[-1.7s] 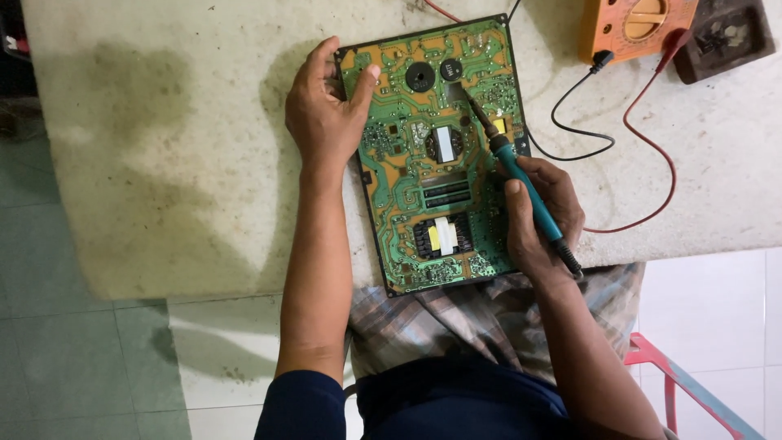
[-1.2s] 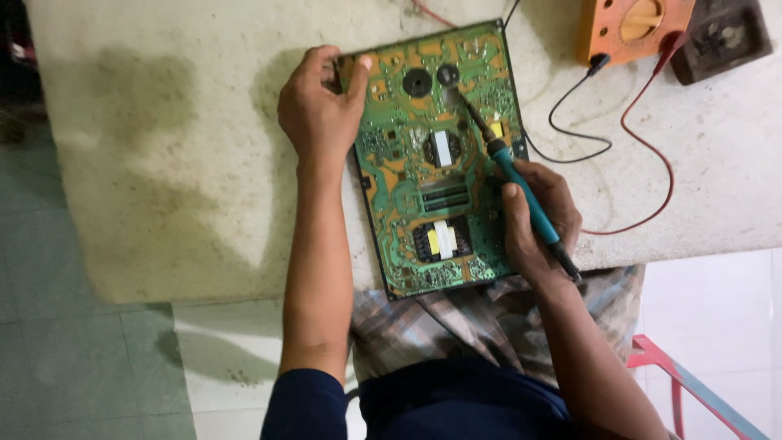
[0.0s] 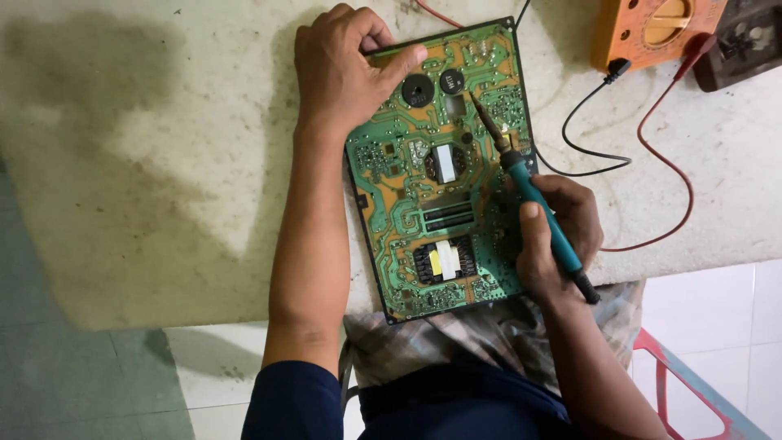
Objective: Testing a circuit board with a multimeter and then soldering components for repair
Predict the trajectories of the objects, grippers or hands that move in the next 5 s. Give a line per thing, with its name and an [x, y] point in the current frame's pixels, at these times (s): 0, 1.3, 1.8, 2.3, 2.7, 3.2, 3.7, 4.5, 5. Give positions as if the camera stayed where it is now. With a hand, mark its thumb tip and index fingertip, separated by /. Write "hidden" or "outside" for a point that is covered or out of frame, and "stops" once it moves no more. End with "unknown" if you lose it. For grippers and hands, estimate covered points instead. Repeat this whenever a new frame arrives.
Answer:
teal soldering iron: [532, 199] [521, 194] [535, 198] [528, 199] [527, 198] [527, 198] [526, 198] [529, 169] [526, 167]
right hand: [533, 202]/[539, 183] [514, 196]/[523, 174] [533, 198]/[539, 179] [522, 199]/[530, 176] [521, 199]/[529, 176] [522, 198]/[529, 176] [522, 197]/[529, 177] [527, 167]/[535, 147] [518, 169]/[527, 147]

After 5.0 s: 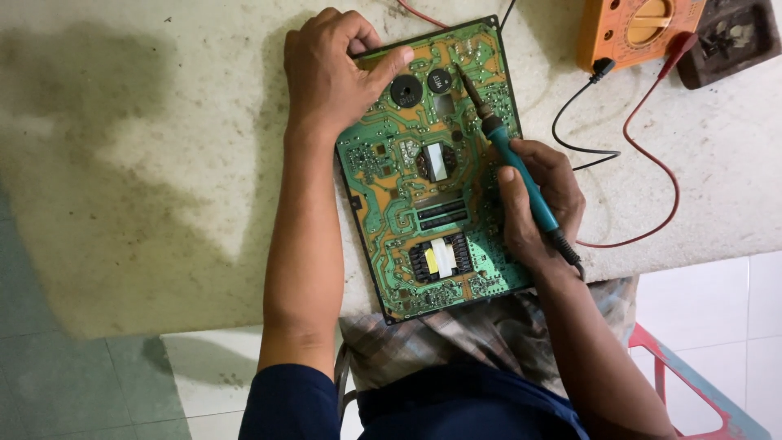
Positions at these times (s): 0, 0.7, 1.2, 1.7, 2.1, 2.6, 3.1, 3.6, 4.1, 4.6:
teal soldering iron: [516, 166] [537, 165] [531, 165] [532, 170] [531, 169] [540, 172] [536, 171] outside [763, 137] [743, 119]
right hand: [508, 169]/[516, 147] [535, 166]/[542, 148] [529, 165]/[535, 148] [531, 169]/[538, 150] [527, 168]/[535, 149] [543, 168]/[545, 152] [535, 168]/[540, 152] outside [753, 150]/[769, 140] [724, 133]/[734, 123]

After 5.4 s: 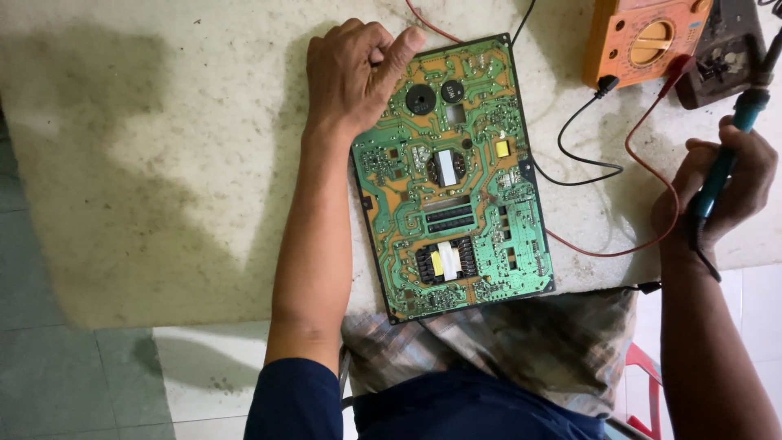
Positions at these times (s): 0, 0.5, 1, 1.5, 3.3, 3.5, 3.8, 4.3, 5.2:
teal soldering iron: [737, 134] [738, 133] [738, 134] [736, 133] hidden [694, 199] [718, 170] [740, 148] [736, 143]
blue solder wire spool: hidden hidden hidden hidden outside outside [257, 40] [375, 81] [409, 109]
left hand: [413, 49]/[386, 71] [429, 61]/[392, 66] [432, 72]/[393, 63] [437, 73]/[391, 66] outside outside [238, 6]/outside [415, 73]/[413, 72] [450, 110]/[444, 103]

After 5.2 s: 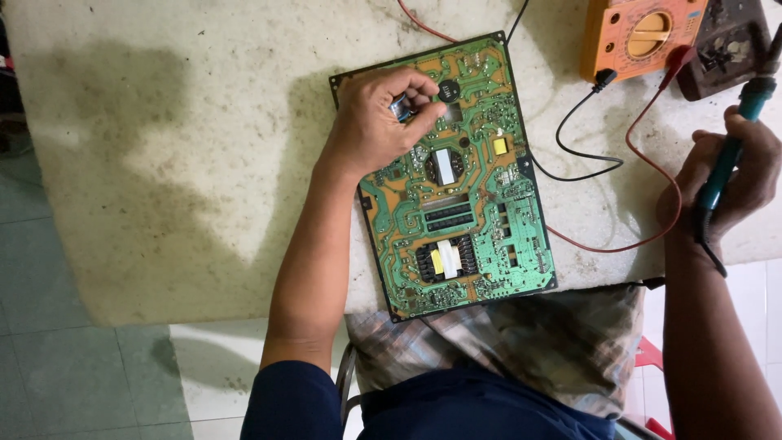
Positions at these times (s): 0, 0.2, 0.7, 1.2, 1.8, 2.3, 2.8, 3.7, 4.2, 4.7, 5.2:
teal soldering iron: [739, 131] [739, 131] [741, 132] [740, 130] [739, 131] [734, 226] [562, 192] [540, 196] stops
left hand: [443, 107]/[436, 100] [443, 107]/[436, 99] [443, 106]/[435, 98] [442, 106]/[434, 100] [439, 103]/[433, 98] [437, 93]/[431, 93] stops
right hand: [716, 145]/[732, 125] [716, 147]/[733, 125] [716, 147]/[731, 127] [716, 148]/[731, 124] [716, 145]/[732, 125] [714, 226]/[720, 208] [562, 201]/[562, 176] [537, 194]/[538, 169] stops

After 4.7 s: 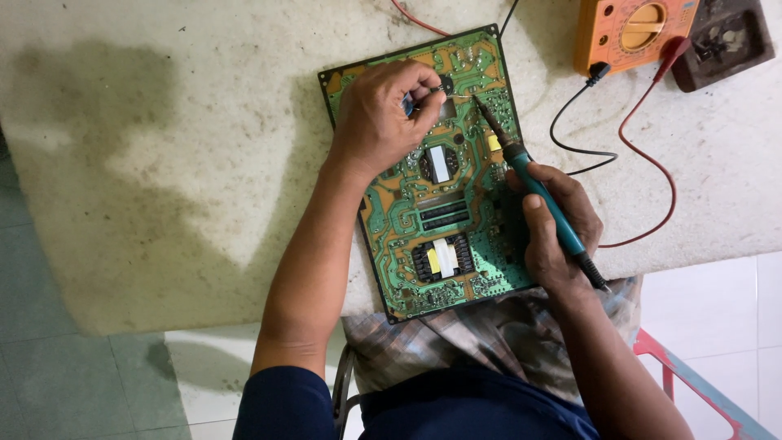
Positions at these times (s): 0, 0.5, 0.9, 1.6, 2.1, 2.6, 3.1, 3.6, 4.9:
teal soldering iron: [536, 193] [540, 196] [540, 196] [543, 196] [544, 197] [548, 199] [553, 203] [552, 205] [756, 154]
right hand: [533, 194]/[533, 170] [536, 197]/[537, 172] [538, 198]/[537, 174] [540, 199]/[539, 174] [542, 199]/[540, 175] [545, 202]/[543, 177] [550, 207]/[547, 184] [548, 209]/[546, 182] [756, 109]/[710, 106]

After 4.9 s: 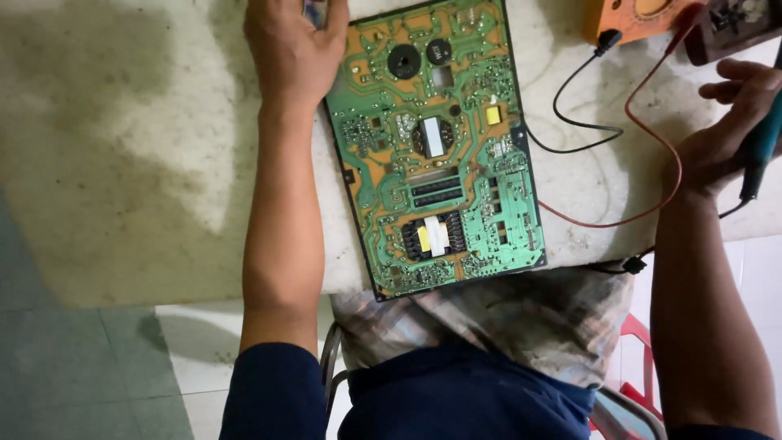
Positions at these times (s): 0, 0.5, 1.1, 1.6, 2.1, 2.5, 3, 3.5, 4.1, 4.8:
teal soldering iron: [766, 132] [758, 152] [761, 155] [771, 131] [775, 121] stops
right hand: [772, 82]/[722, 79] [764, 84]/[716, 83] [757, 84]/[711, 85] [779, 77]/[712, 86] outside/[713, 86] outside/[716, 86] outside/[743, 84] outside/[723, 89] outside/[749, 84] outside/[715, 88]

